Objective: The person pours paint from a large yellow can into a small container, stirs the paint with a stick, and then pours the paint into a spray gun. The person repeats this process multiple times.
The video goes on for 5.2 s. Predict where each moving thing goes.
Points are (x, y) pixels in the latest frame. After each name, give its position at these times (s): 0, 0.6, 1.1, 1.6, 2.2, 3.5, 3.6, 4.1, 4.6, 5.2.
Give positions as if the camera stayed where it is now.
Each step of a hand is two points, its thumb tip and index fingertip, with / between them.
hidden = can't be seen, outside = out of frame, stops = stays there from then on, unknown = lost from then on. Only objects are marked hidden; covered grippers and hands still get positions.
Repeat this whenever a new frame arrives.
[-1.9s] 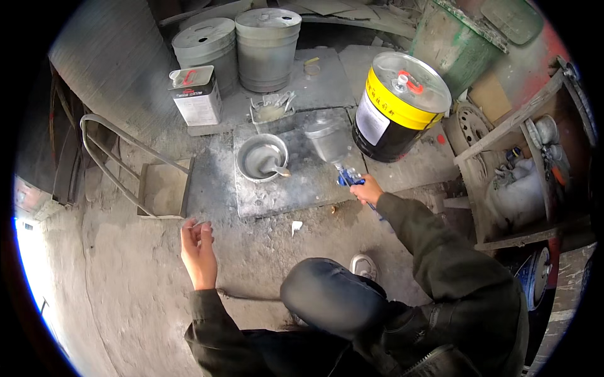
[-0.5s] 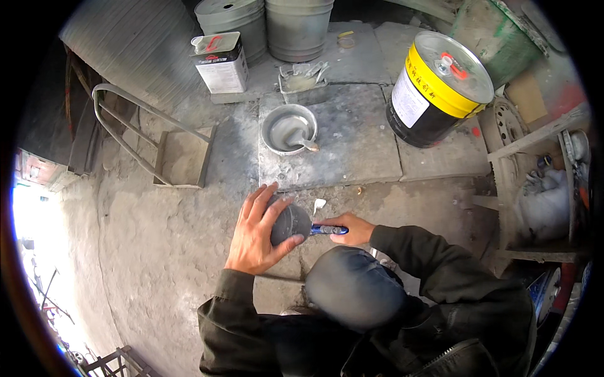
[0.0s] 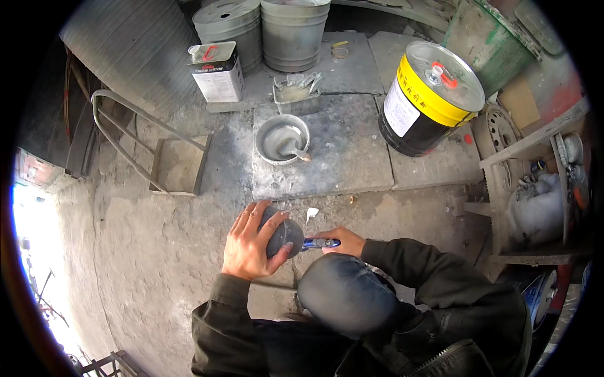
blue spray gun with gray cup: (304, 243) (292, 228) (300, 226) (305, 223) (317, 183) (359, 11) (357, 13) (357, 5) outside outside
round gray cup lid: (276, 235) (254, 221) (252, 229) (240, 223) (190, 207) (183, 214) (184, 214) (188, 211) (191, 208) (202, 214)
left hand: (284, 246)/(282, 215) (268, 234)/(250, 197) (266, 250)/(239, 206) (257, 254)/(228, 197) (188, 223)/(193, 191) (186, 225)/(177, 208) (188, 224)/(177, 208) (191, 222)/(180, 208) (193, 218)/(184, 204) (190, 224)/(202, 211)
right hand: (325, 252)/(307, 238) (315, 243)/(303, 224) (320, 240)/(310, 221) (322, 237)/(312, 219) (334, 205)/(337, 201) (365, 27)/(363, 16) (363, 30)/(361, 19) (367, 20)/(366, 9) (367, 6)/(368, 3) outside

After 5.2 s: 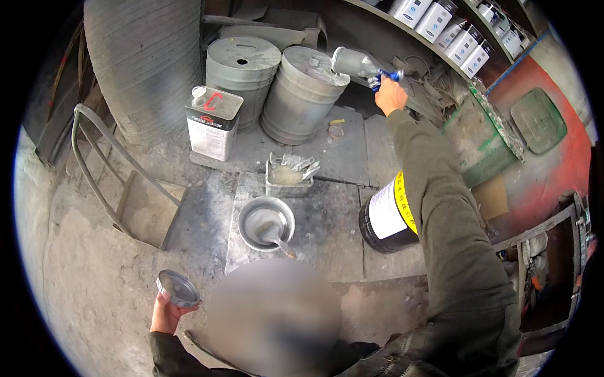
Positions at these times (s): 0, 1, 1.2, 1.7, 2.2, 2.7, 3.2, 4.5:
blue spray gun with gray cup: (376, 74) (207, 264) (194, 283) (204, 315) (203, 323) (202, 327) (200, 322) (198, 331)
round gray cup lid: (178, 287) (182, 302) stops
paintbrush with wooden handle: (278, 240) (278, 240) (278, 240) (278, 240) (268, 224) (282, 224) (273, 228) (277, 225)
left hand: (166, 296)/(176, 280) (230, 320)/(210, 303) (223, 320)/(211, 306) (215, 328)/(214, 333) (213, 336)/(214, 341) (212, 337)/(213, 342) (212, 335)/(211, 337) (211, 341)/(211, 344)
right hand: (382, 87)/(382, 81) (216, 299)/(211, 278) (219, 322)/(206, 305) (286, 252)/(282, 238) (279, 231)/(276, 224) (283, 225)/(284, 223) (279, 226)/(278, 225) (286, 218)/(284, 221)

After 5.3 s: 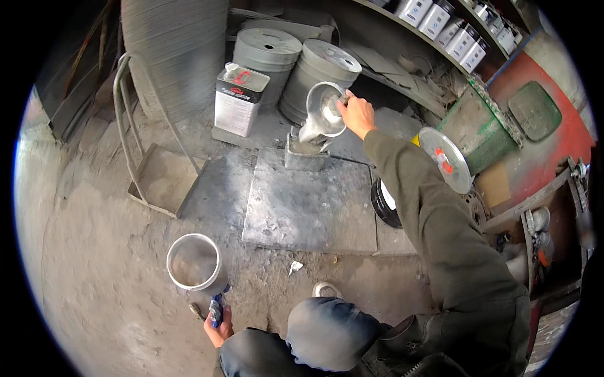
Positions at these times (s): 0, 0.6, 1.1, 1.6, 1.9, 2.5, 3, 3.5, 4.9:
blue spray gun with gray cup: (215, 296) (209, 307) (212, 328) (236, 316) (271, 301) (280, 309) (287, 308) (283, 314) (281, 317)
round metal bowl: (327, 108) (324, 157) (287, 200) (286, 195) stops
paintbrush with wooden handle: (334, 107) (334, 161) (296, 205) (301, 199) stops
large yellow and black can: (429, 170) (429, 170) (429, 170) (429, 170) (425, 182) (425, 185) (388, 227) (375, 235) (364, 235)
left hand: (227, 307)/(227, 312) (221, 320)/(219, 321) (223, 340)/(219, 344) (245, 324)/(236, 324) (271, 314)/(264, 317) (280, 324)/(268, 328) (285, 329)/(271, 331) (282, 339)/(267, 341) (283, 341)/(266, 344)
right hand: (341, 103)/(349, 95) (347, 161)/(352, 162) (315, 200)/(312, 205) (362, 190)/(357, 192) (448, 146)/(446, 149) (439, 155)/(436, 164) (383, 229)/(384, 243) (339, 268)/(336, 282) (327, 276)/(325, 288)

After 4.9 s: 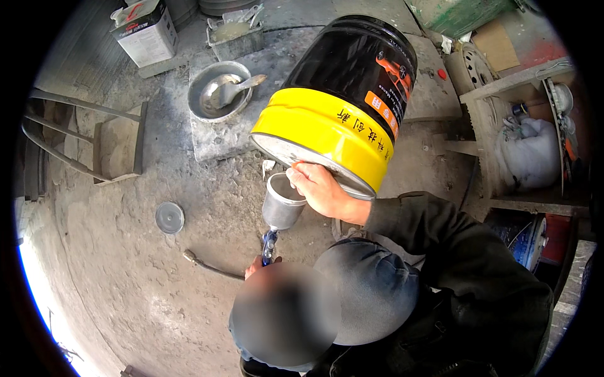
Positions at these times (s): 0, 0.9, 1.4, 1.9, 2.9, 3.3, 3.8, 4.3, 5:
blue spray gun with gray cup: (273, 231) (268, 223) (236, 270) (246, 325) (231, 260) (249, 224) (253, 236) (253, 222) (252, 94)
round gray cup lid: (170, 218) (170, 218) (170, 218) (170, 218) (182, 229) (230, 205) (270, 233) (257, 200) (260, 9)
large yellow and black can: (338, 106) (401, 33) (392, 29) (395, 24) stops
left hand: (281, 259)/(266, 266) (274, 240)/(264, 247) (244, 274)/(240, 279) (252, 319)/(250, 319) (241, 275)/(239, 285) (257, 248)/(249, 257) (261, 253)/(249, 252) (265, 236)/(255, 246) (236, 219)/(225, 206)
right hand: (290, 171)/(295, 187) outside/(396, 8) outside (197, 199)/(160, 198) (216, 226)/(160, 214) (269, 216)/(208, 185) (302, 229)/(280, 257) (286, 212)/(231, 167) (257, 133)/(259, 140)

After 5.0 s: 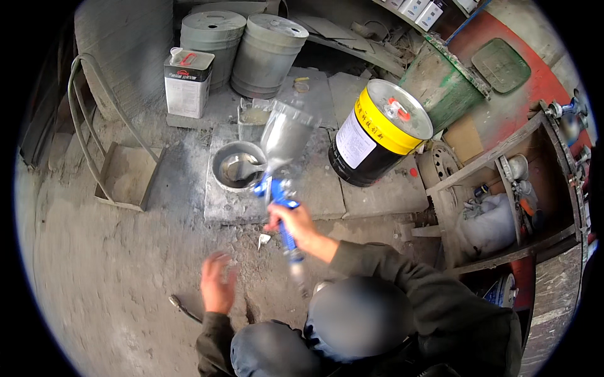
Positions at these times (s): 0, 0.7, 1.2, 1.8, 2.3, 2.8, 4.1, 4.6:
blue spray gun with gray cup: (273, 176) (318, 161) (312, 160) (302, 144) (308, 65) (286, 75) (355, 91) (352, 90)
round gray cup lid: (296, 113) (319, 113) (320, 108) (301, 99) hidden hidden (404, 36) (400, 37)
black air hose with metal coupler: (188, 313) (190, 308) (225, 305) (274, 303) (277, 275) (282, 284) (296, 271) (294, 274)
left hand: (233, 275)/(226, 262) (183, 293)/(180, 294) (223, 281)/(225, 287) (282, 258)/(278, 260) (292, 211)/(283, 223) (295, 219)/(291, 238) (328, 217)/(311, 215) (324, 218)/(309, 214)
right hand: (270, 207)/(270, 213) (318, 179)/(324, 182) (309, 177)/(313, 181) (304, 167)/(305, 168) (295, 78)/(303, 83) (271, 93)/(281, 99) (335, 103)/(338, 105) (333, 107)/(332, 106)

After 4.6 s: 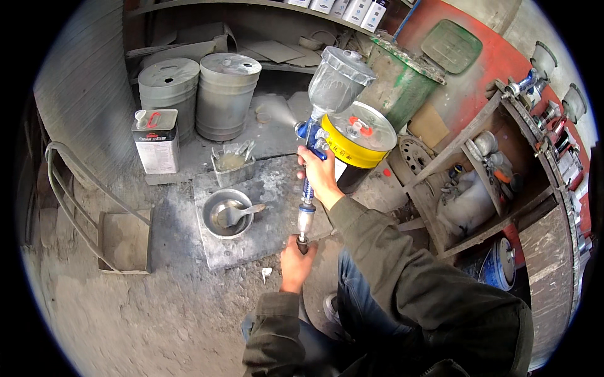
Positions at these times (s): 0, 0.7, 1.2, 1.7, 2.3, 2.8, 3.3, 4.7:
blue spray gun with gray cup: (313, 127) (310, 132) (293, 127) (273, 148) (223, 284) (254, 275) (268, 251) (293, 196)
round gray cup lid: (348, 65) (354, 89) (346, 80) (279, 67) (178, 265) (216, 284) (233, 250) (190, 220)
black air hose with metal coupler: (303, 298) (308, 312) (296, 313) (228, 344) (217, 364) stops
left hand: (315, 245)/(301, 244) (301, 250)/(301, 243) (279, 252)/(288, 261) (202, 318)/(206, 320) (175, 346)/(170, 344) (241, 297)/(234, 259) (255, 248)/(235, 222) (198, 215)/(175, 214)
right hand: (299, 147)/(298, 146) (306, 139)/(311, 149) (286, 142)/(296, 149) (270, 169)/(278, 171) (244, 293)/(241, 289) (276, 280)/(254, 276) (285, 268)/(269, 252) (316, 213)/(307, 192)

